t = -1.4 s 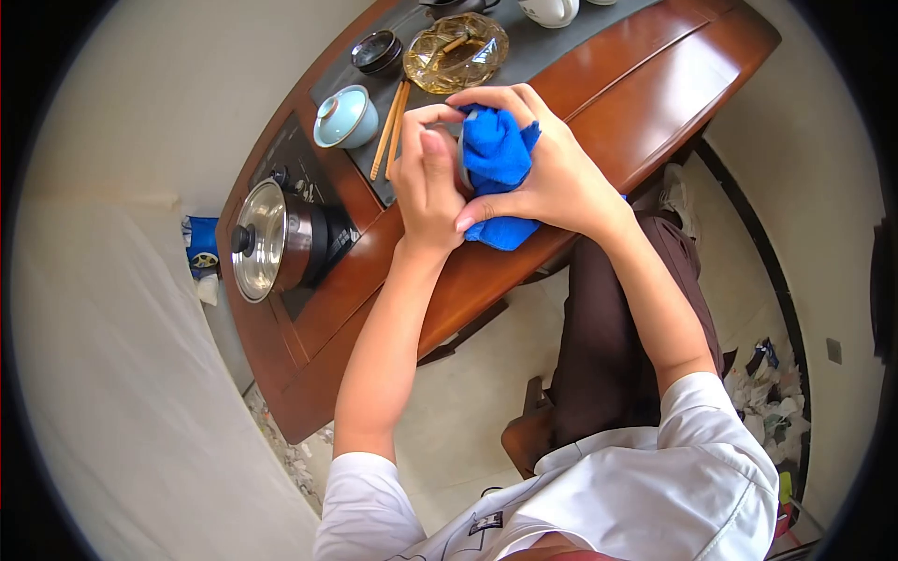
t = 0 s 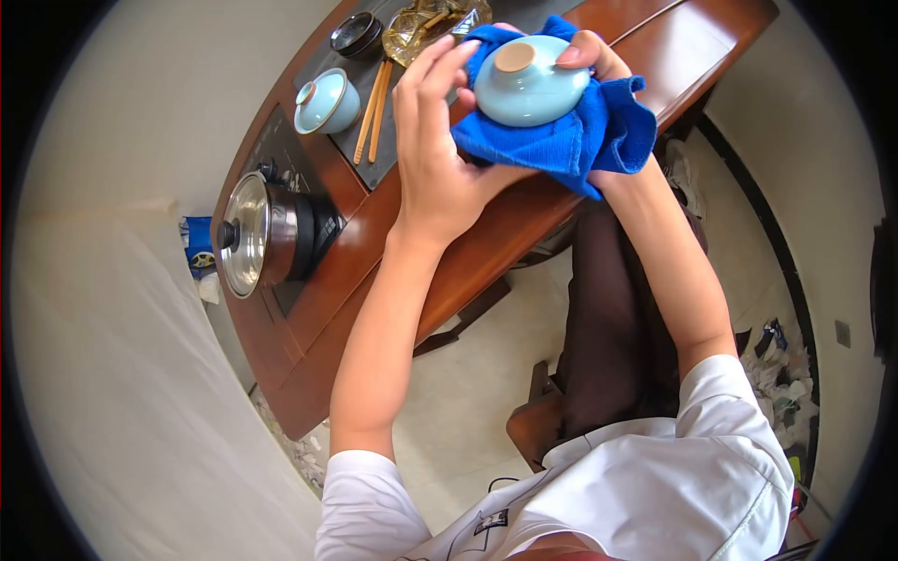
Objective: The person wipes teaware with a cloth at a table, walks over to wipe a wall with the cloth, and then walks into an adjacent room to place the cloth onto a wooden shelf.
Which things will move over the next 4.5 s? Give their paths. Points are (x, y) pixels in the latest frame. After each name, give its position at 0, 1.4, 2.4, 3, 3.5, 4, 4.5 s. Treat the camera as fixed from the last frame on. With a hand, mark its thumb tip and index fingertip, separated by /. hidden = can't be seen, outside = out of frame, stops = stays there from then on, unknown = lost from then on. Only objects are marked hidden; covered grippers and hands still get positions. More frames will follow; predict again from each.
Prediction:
blue cloth: (575, 133) (533, 118) (485, 182) (495, 186) stops
light blue ceramic gaiwan lid: (530, 80) (484, 84) (463, 113) (475, 105) (477, 106) (479, 107) (478, 115)
left hand: (552, 156)/(480, 51) (403, 88)/(470, 70) (500, 116)/(445, 82) (513, 134)/(454, 81) (515, 135)/(457, 83) stops
right hand: (576, 60)/(500, 37) (480, 117)/(460, 17) (473, 108)/(469, 76) (472, 127)/(470, 90) (472, 125)/(476, 92) (467, 131)/(469, 93) (496, 128)/(473, 88)

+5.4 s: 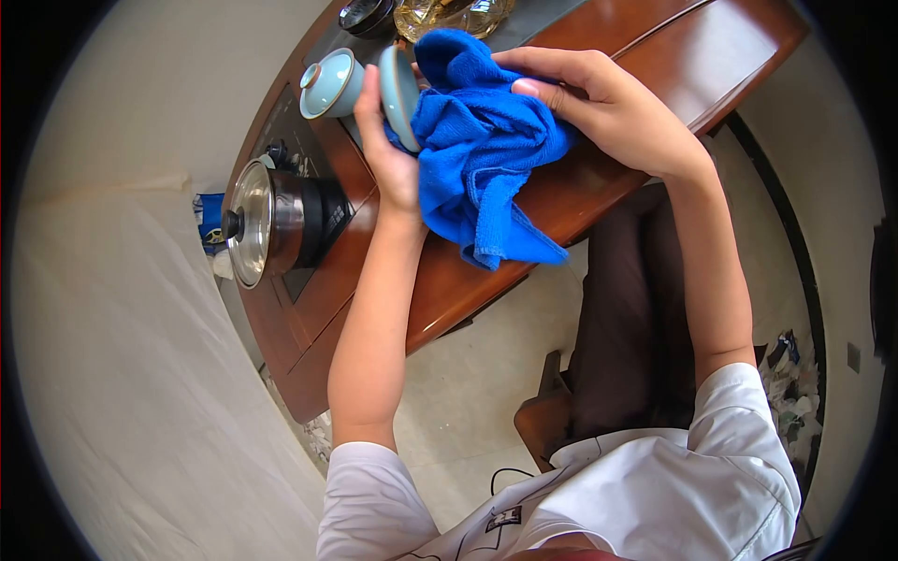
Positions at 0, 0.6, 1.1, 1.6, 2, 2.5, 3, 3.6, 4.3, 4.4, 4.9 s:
blue cloth: (480, 147) (475, 140) (484, 132) (482, 132) (503, 127) (450, 116) (461, 138) (459, 131) (457, 130) (457, 129) (462, 125)
light blue ceramic gaiwan lid: (398, 98) (381, 89) (379, 81) (420, 73) (456, 67) (298, 27) (115, 163) (212, 159) (245, 164) (246, 163) (254, 167)
left hand: (342, 75)/(409, 52) (354, 68)/(365, 65) (435, 73)/(350, 70) (432, 81)/(440, 43) (448, 102)/(449, 58) (295, 53)/(309, 25) (112, 159)/(139, 133) (226, 148)/(218, 141) (250, 159)/(246, 159) (251, 161)/(247, 160) (253, 177)/(248, 167)
right hand: (515, 96)/(494, 62) (507, 164)/(483, 80) (508, 152)/(470, 72) (516, 143)/(459, 89) (515, 120)/(486, 52) (523, 112)/(518, 46) (518, 111)/(516, 46) (512, 89)/(507, 47) stops

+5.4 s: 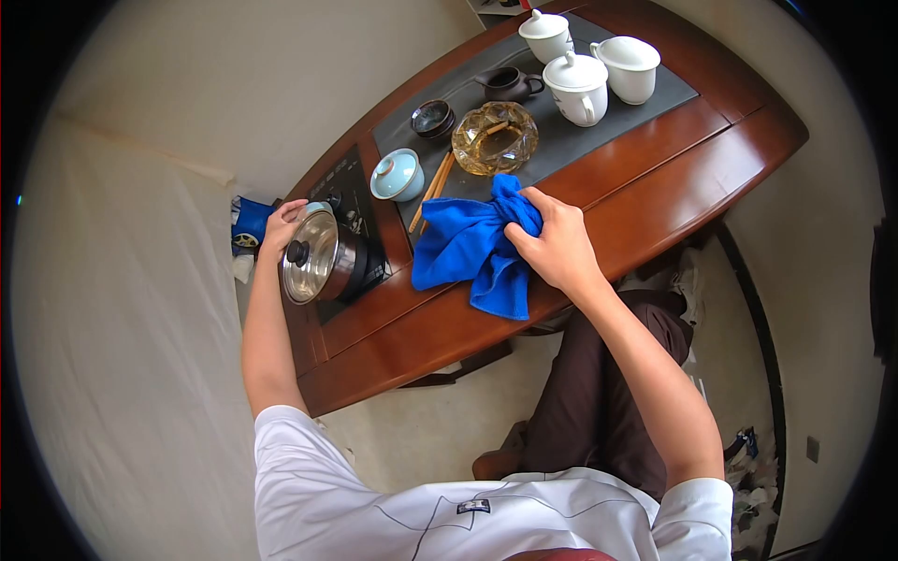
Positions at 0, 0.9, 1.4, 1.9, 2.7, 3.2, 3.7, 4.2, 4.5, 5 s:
blue cloth: (476, 246) (472, 249) (474, 249) (601, 335) (691, 356) (658, 194) (625, 194) (625, 199) (628, 203) (606, 218)
left hand: (309, 215)/(306, 201) (243, 220)/(243, 213) (473, 416)/(477, 411) (488, 461)/(490, 461) (456, 461)/(455, 455) (423, 351)/(404, 304) (419, 352)/(403, 304) (417, 352)/(402, 303) (419, 346)/(399, 308) (326, 541)/(341, 536)

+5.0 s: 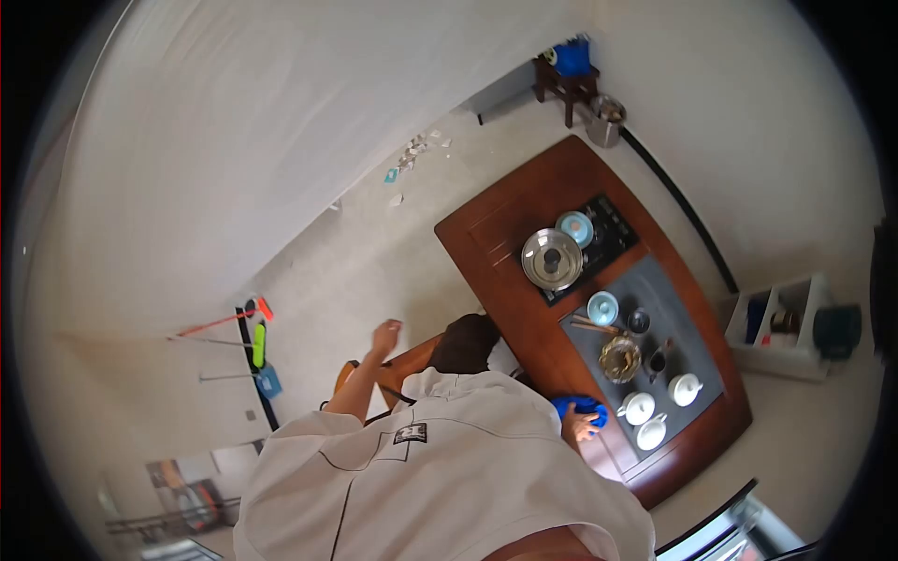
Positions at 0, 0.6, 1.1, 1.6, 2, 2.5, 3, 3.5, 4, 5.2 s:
blue cloth: (579, 410) (547, 370) (426, 230) (314, 245) (276, 279) (223, 303) (139, 345) (139, 403) (115, 385) (118, 381)
left hand: (399, 325)/(401, 325) (373, 299)/(378, 301) (303, 313)/(309, 311) (306, 365)/(309, 362) (309, 387)/(310, 383) (202, 415)/(204, 416) (187, 432)/(187, 434) (175, 425)/(175, 427) (175, 437)/(177, 437) (187, 424)/(187, 421)
right hand: (575, 406)/(600, 417) (538, 352)/(562, 353) (420, 229)/(431, 224) (309, 244)/(312, 232) (268, 283)/(271, 277) (216, 302)/(222, 301) (136, 344)/(136, 336) (143, 400)/(139, 405) (113, 388)/(109, 382) (118, 381)/(114, 379)

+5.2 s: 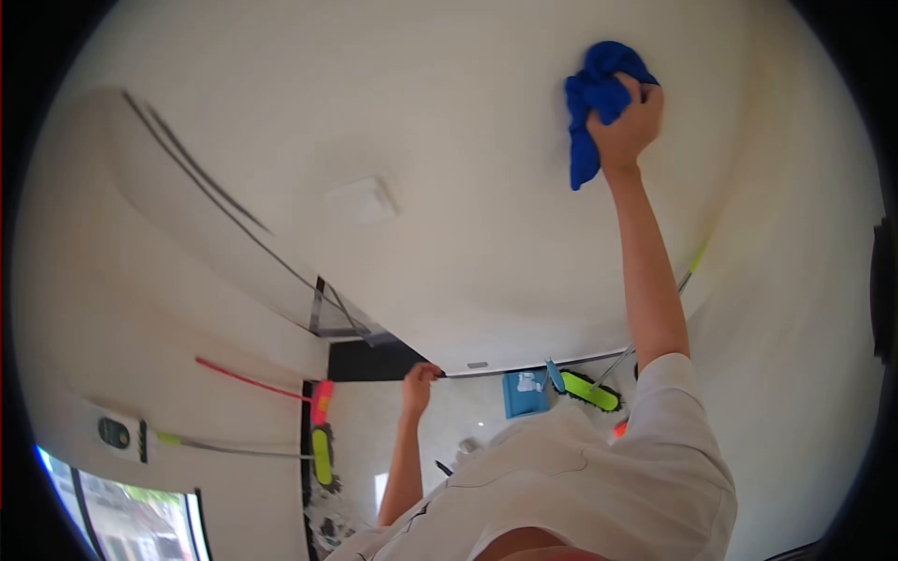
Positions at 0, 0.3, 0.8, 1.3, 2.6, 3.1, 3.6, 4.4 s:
blue cloth: (598, 101) (706, 145) (569, 110) (267, 212) (597, 145) (289, 262) (547, 200) (687, 176)
left hand: (428, 374)/(436, 369) (465, 388)/(471, 385) (388, 393)/(395, 390) (389, 356)/(396, 354) (400, 387)/(407, 388) (353, 387)/(360, 386) (411, 412)/(417, 412) (503, 366)/(502, 359)
right hand: (594, 94)/(610, 73) (706, 132)/(724, 125) (564, 102)/(593, 79) (280, 208)/(263, 177) (603, 133)/(633, 114) (293, 255)/(273, 248) (535, 206)/(545, 180) (681, 168)/(704, 166)

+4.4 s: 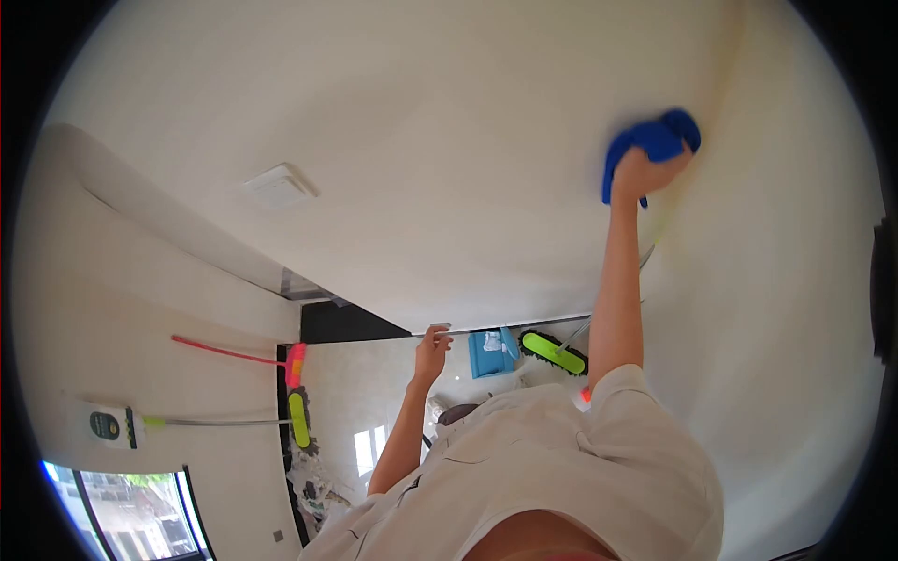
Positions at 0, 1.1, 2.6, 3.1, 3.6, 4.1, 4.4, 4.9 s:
blue cloth: (648, 144) (292, 263) (520, 174) (397, 272) (281, 135) (424, 246) (414, 130) (575, 228)
left hand: (446, 337)/(446, 329) (304, 306)/(305, 298) (374, 333)/(381, 331) (312, 354)/(319, 353) (311, 339)/(318, 338) (326, 358)/(332, 358) (357, 374)/(364, 373) (393, 357)/(401, 355)
right hand: (640, 135)/(670, 135) (289, 262)/(288, 244) (517, 161)/(536, 155) (420, 265)/(424, 246) (286, 163)/(271, 129) (416, 237)/(419, 228) (403, 159)/(392, 137) (609, 210)/(623, 214)

